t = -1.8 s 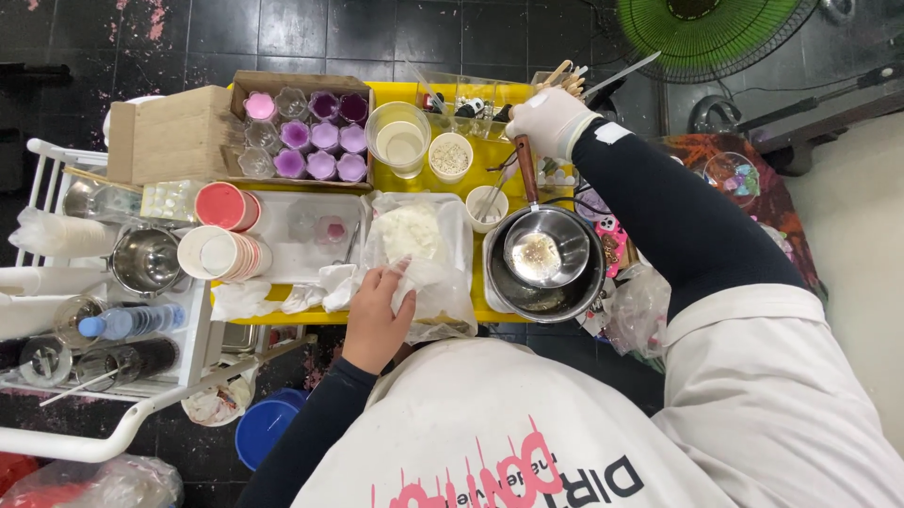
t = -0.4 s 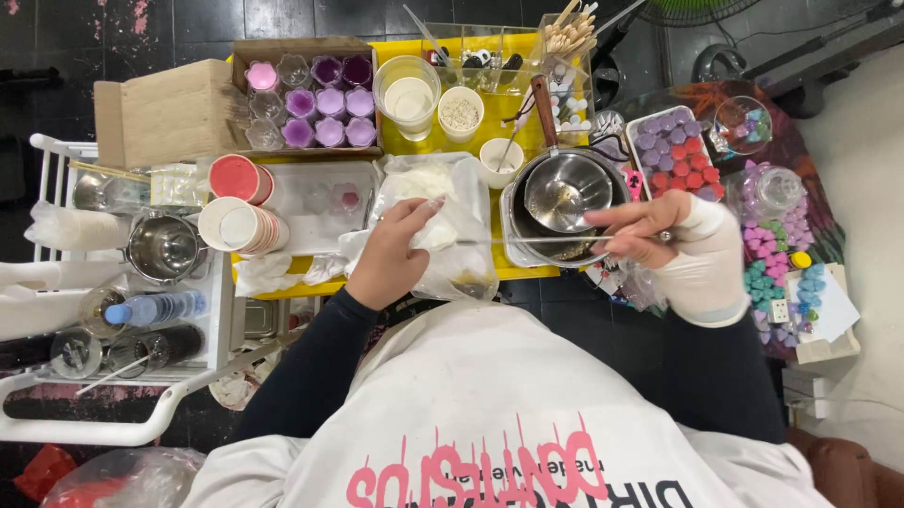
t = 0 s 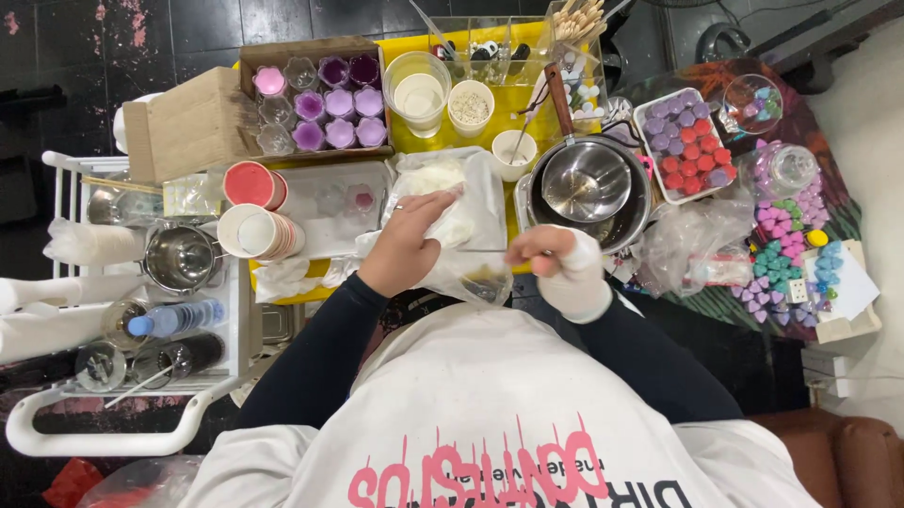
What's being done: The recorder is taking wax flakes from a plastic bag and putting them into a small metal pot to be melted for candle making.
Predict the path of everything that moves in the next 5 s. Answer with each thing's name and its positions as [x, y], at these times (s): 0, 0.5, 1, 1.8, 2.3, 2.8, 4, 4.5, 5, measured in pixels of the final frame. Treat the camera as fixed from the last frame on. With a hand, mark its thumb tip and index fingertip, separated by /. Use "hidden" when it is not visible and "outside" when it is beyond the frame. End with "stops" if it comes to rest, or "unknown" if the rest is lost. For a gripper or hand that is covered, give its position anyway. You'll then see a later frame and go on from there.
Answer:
long metal spoon: [494, 251] [460, 225] [467, 229] [456, 212] [454, 215] hidden hidden [467, 242] [459, 240]
left hand: [426, 238]/[454, 191] [419, 235]/[438, 177] [432, 237]/[443, 185] [446, 242]/[448, 195] [445, 239]/[451, 191] [457, 234]/[452, 187] [447, 230]/[456, 183] [444, 227]/[459, 185] [441, 227]/[455, 184]
right hand: [535, 262]/[529, 249] [468, 225]/[476, 221] [489, 228]/[496, 225] [452, 208]/[447, 197] [460, 216]/[453, 210] [461, 233]/[466, 241] [432, 280]/[436, 280] [474, 257]/[469, 252] [461, 261]/[464, 255]

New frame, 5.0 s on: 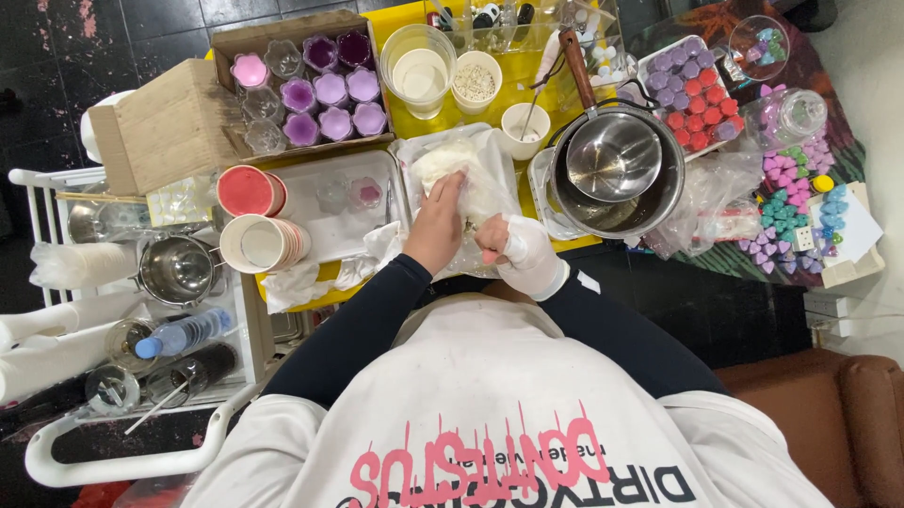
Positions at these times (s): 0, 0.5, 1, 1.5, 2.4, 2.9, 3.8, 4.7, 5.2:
long metal spoon: [477, 230] [483, 224] [491, 213] [492, 209] [488, 181] [482, 193] [486, 218] [497, 211] [506, 210]
left hand: [450, 216]/[461, 170] [448, 215]/[463, 174] [452, 213]/[461, 166] [463, 188]/[463, 142] [467, 189]/[461, 151] [466, 191]/[463, 154] [465, 191]/[461, 152] [446, 219]/[455, 186] [480, 241]/[463, 214]
right hand: [481, 252]/[485, 246] [495, 239]/[507, 231] [499, 221]/[515, 222] [511, 205]/[516, 210] [481, 172]/[482, 184] [501, 146]/[502, 186] [510, 214]/[506, 239] [529, 202]/[513, 204] [540, 189]/[524, 190]

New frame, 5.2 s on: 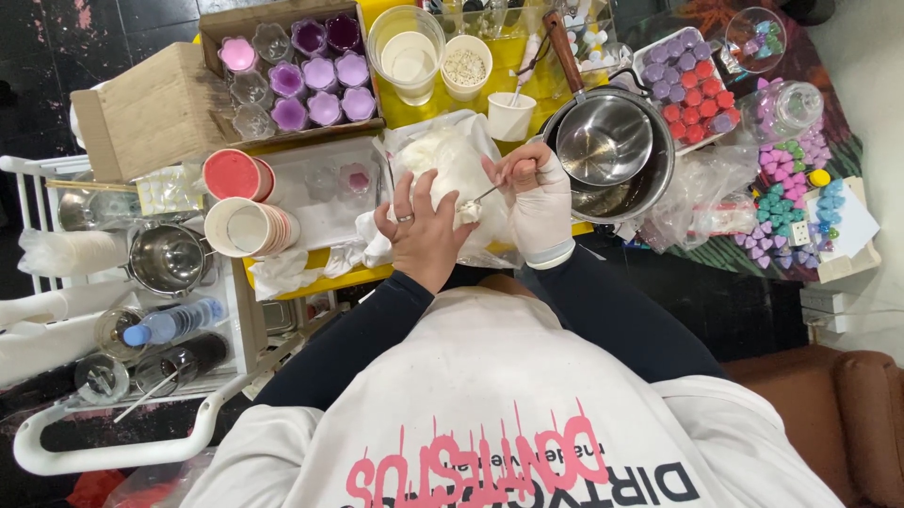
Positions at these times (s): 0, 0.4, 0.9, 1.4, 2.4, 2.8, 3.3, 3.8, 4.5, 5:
long metal spoon: [493, 189] [501, 180] [647, 102] [679, 97] [676, 98] [660, 102] [674, 95] [695, 91] [718, 115] [702, 105]
white wax chunk: [468, 212] [476, 202] [627, 120] [703, 99] [695, 97] [697, 89] [701, 78] [699, 75] [657, 98] [652, 106]
left hand: [469, 225]/[452, 196] [471, 220]/[459, 204] [553, 171]/[536, 149] [598, 153]/[589, 141] [598, 151]/[597, 132] [611, 138]/[603, 133] [603, 148]/[599, 142] [596, 149]/[595, 145] [596, 162]/[596, 154] [605, 163]/[591, 141]
right hand: [527, 167]/[512, 169] [542, 156]/[524, 161] [772, 65]/[713, 85] [782, 54]/[743, 61] [731, 70]/[695, 73] [699, 77]/[662, 94] [738, 53]/[688, 71] [790, 31]/[733, 52] [860, 65]/[790, 81] [809, 74]/[752, 79]

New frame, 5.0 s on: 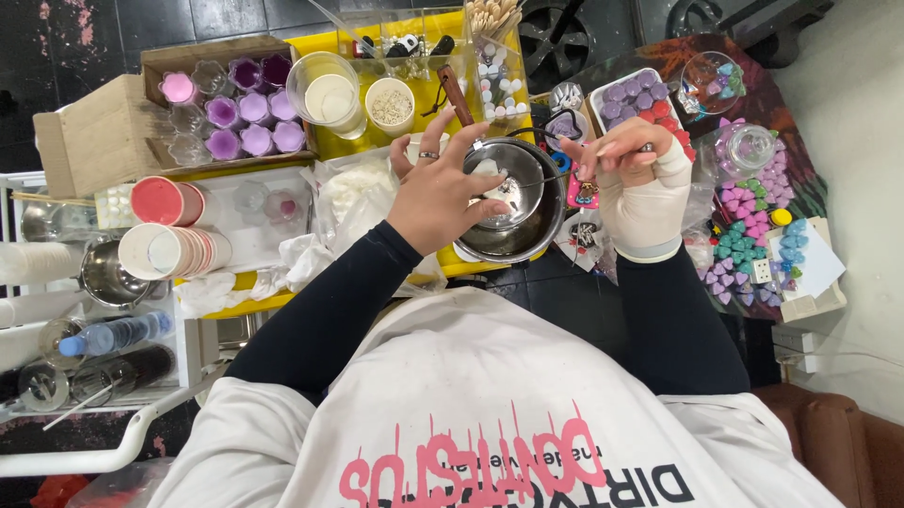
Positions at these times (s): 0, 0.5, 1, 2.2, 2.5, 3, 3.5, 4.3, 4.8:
long metal spoon: [565, 175] [560, 183] [548, 187] [546, 180] [538, 190] [556, 193] [561, 197] [525, 225] [544, 208]
left hand: [505, 214]/[497, 192] [476, 169]/[494, 189] [488, 175]/[496, 200] [499, 218]/[486, 172] [487, 208]/[477, 171] [496, 213]/[461, 130] [497, 232]/[478, 135] [491, 205]/[496, 133] [476, 221]/[440, 148]
right hand: [649, 157]/[610, 154] [653, 183]/[609, 178] [646, 187]/[596, 199] [651, 142]/[610, 159] [626, 149]/[586, 167] [661, 156]/[611, 178] [633, 188]/[616, 175] [544, 273]/[554, 252] [581, 223]/[582, 218]

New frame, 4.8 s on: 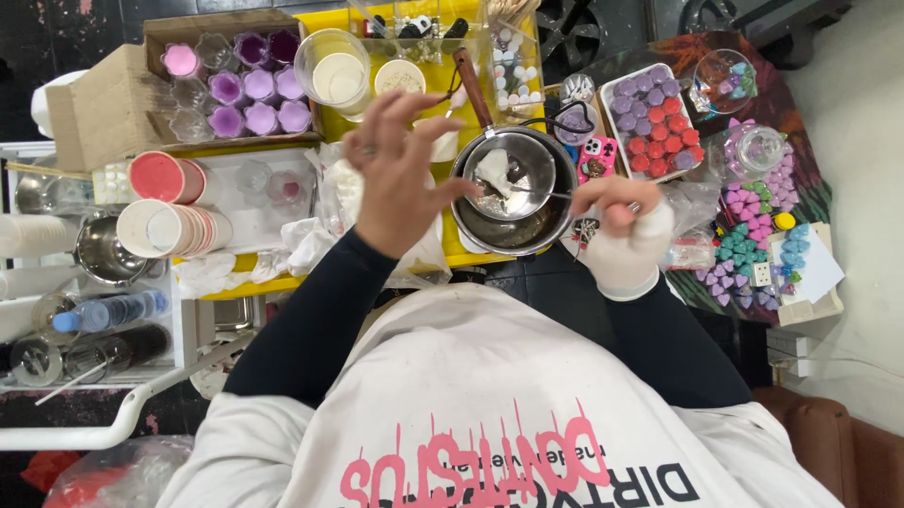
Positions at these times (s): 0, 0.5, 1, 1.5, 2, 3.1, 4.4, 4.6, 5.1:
long metal spoon: [559, 196] [581, 166] [586, 180] [581, 172] [583, 172] [582, 183] [478, 251] [406, 232] [373, 229]
plastic bag of white wax: [353, 195] [353, 195] [353, 195] [353, 195] [353, 195] [353, 195] [375, 202] [364, 201] [336, 199]
left hand: [488, 207]/[457, 129] [412, 265]/[396, 263] [405, 252]/[387, 257] [381, 250]/[385, 245] [399, 246]/[389, 245] [489, 201]/[481, 182] [358, 255]/[357, 206] [345, 245]/[357, 210] [336, 232]/[366, 186]
right hand: [598, 212]/[598, 207] [669, 153]/[650, 153] [674, 170]/[652, 173] [665, 158]/[646, 161] [668, 155]/[648, 161] [653, 207]/[635, 197] [550, 267]/[528, 264] [435, 243]/[433, 247] [381, 231]/[369, 232]

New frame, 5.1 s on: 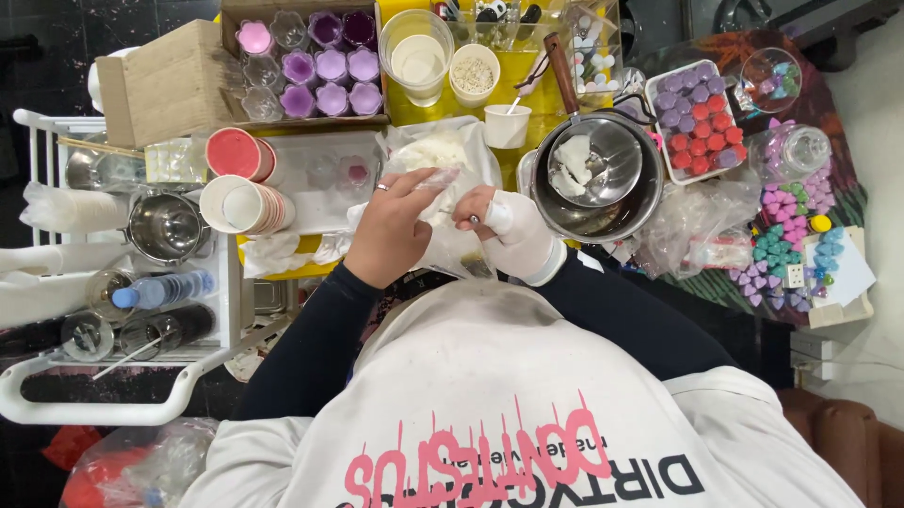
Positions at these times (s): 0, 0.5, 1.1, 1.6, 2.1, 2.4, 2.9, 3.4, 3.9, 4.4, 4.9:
long metal spoon: [460, 220] [445, 209] [439, 210] hidden hidden hidden [425, 234] [459, 206] [479, 220] [484, 227] [487, 225]
plastic bag of white wax: [438, 189] [436, 188] [447, 172] [448, 168] [451, 168] [450, 168] [457, 179] [449, 187] stops
left hand: [415, 223]/[452, 177] [409, 209]/[436, 170] [450, 179]/[465, 149] [452, 180]/[464, 145] [453, 192]/[462, 151] [454, 194]/[460, 143] [454, 179]/[461, 145] [452, 180]/[461, 145] [459, 229]/[448, 230] [439, 229]/[432, 233] [452, 236]/[439, 228]
right hand: [465, 223]/[459, 224] [455, 216]/[443, 212] [446, 217]/[431, 208] [438, 184]/[437, 210] [434, 184]/[428, 201] [440, 187]/[436, 206] [410, 259]/[413, 256] [481, 195]/[484, 226] [534, 201]/[506, 230] [518, 225]/[510, 250] [531, 222]/[515, 249]

